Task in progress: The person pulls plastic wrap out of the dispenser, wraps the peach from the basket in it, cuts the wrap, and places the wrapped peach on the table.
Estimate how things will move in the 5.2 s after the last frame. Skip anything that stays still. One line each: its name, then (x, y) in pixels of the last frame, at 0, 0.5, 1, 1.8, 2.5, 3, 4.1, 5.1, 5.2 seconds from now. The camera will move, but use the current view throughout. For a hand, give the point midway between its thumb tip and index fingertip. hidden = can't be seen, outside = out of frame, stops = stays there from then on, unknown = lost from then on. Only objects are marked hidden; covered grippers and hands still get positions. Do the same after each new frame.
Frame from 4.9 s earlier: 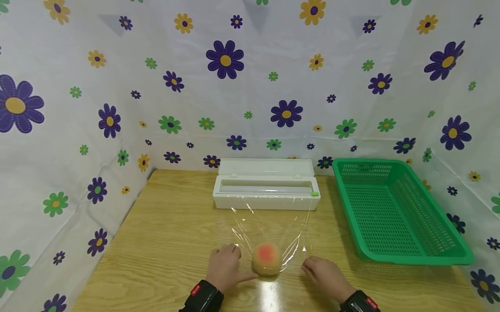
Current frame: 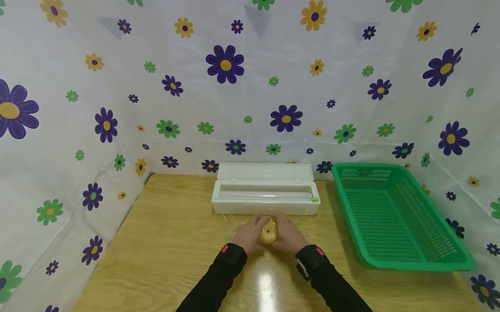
yellow-pink peach: (268, 231) (269, 225) (274, 217) (271, 219) stops
clear plastic wrap sheet: (266, 224) (267, 218) (271, 209) (272, 211) (269, 208) (269, 208) (270, 211) (273, 220) (273, 220)
left hand: (259, 229) (257, 222) (260, 214) (262, 216) (259, 216) (259, 217) (257, 218) (256, 214) (252, 213)
right hand: (259, 225) (261, 220) (263, 213) (264, 215) (264, 219) (264, 220) (263, 217) (277, 207) (283, 206)

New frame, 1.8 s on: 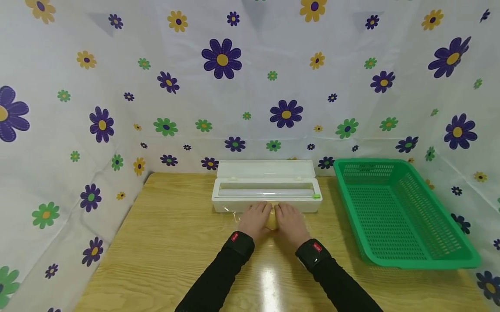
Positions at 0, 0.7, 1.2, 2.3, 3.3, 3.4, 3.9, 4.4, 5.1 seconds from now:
clear plastic wrap sheet: (270, 215) (268, 212) (267, 212) (269, 215) (272, 225) (272, 225) (269, 229) (269, 227) (268, 218)
left hand: (263, 214) (260, 214) (259, 215) (257, 216) (256, 213) (253, 211) (227, 221) (224, 216) (217, 217)
right hand: (265, 213) (265, 217) (264, 218) (264, 215) (278, 205) (284, 204) (293, 219) (299, 211) (300, 204)

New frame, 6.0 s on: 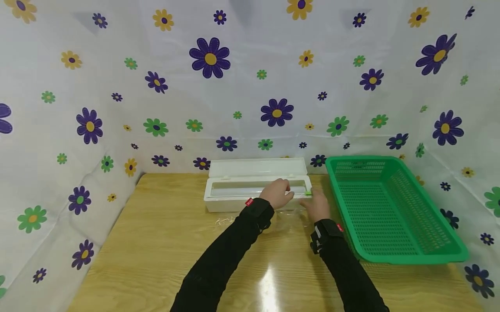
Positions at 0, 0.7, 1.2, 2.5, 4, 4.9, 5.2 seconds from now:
left hand: (281, 189) (297, 194) (297, 192) (281, 191) (254, 191) (240, 195) (229, 193)

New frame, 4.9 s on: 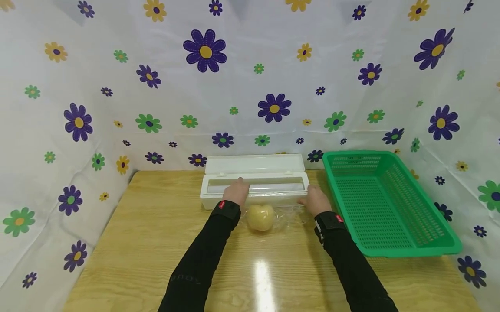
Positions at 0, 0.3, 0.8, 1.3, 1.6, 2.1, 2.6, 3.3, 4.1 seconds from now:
small green cutter slider: hidden hidden hidden (230, 192) (229, 192) (228, 193) (224, 192) (211, 193) (204, 195)
left hand: (237, 192) (226, 191) (221, 190) (220, 190) (219, 190) (220, 188) (214, 190) (203, 191) (196, 192)
right hand: (291, 194) (291, 194) (291, 195) (291, 195) (289, 190) (291, 190) (292, 186) (292, 190) (284, 185)

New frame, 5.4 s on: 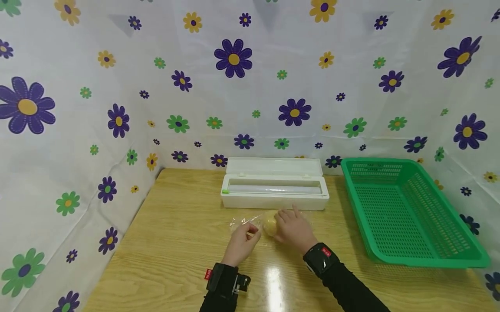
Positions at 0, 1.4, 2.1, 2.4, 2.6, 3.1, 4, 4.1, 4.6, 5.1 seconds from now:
yellow-pink peach: (273, 224) (255, 200) (244, 204) (250, 207) (249, 209) (253, 213) (253, 210) (252, 211) (257, 211) (268, 212)
clear plastic wrap sheet: (263, 224) (255, 200) (245, 205) (251, 207) (250, 210) (254, 212) (251, 210) (251, 210) (254, 210) (259, 212)
left hand: (252, 226) (246, 198) (238, 203) (242, 205) (241, 208) (245, 211) (244, 210) (244, 210) (248, 211) (260, 214)
right hand: (266, 221) (283, 206) (307, 201) (285, 212) (292, 212) (292, 213) (290, 208) (290, 206) (294, 209) (284, 214)

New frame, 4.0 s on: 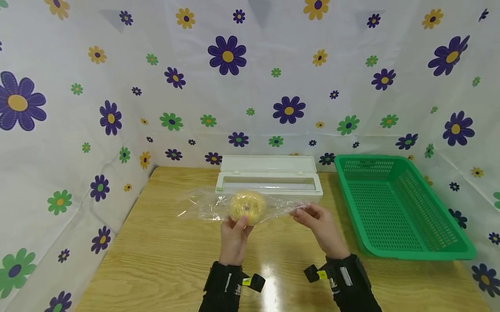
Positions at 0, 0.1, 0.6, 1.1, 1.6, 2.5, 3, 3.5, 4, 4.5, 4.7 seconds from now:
yellow-pink peach: (248, 208) (247, 208) (252, 209) (263, 209) (271, 211) (285, 215) (284, 207) (285, 206) (285, 210) (285, 211) (281, 215)
clear plastic wrap sheet: (246, 207) (246, 207) (248, 208) (254, 209) (255, 208) (288, 200) (294, 194) (295, 193) (294, 198) (290, 196) (280, 199)
left hand: (239, 208) (239, 208) (243, 209) (255, 211) (264, 212) (260, 207) (267, 199) (271, 201) (266, 198) (269, 205) (268, 208)
right hand: (285, 205) (284, 203) (288, 207) (279, 211) (269, 216) (278, 208) (277, 203) (275, 204) (278, 205) (277, 204) (282, 198)

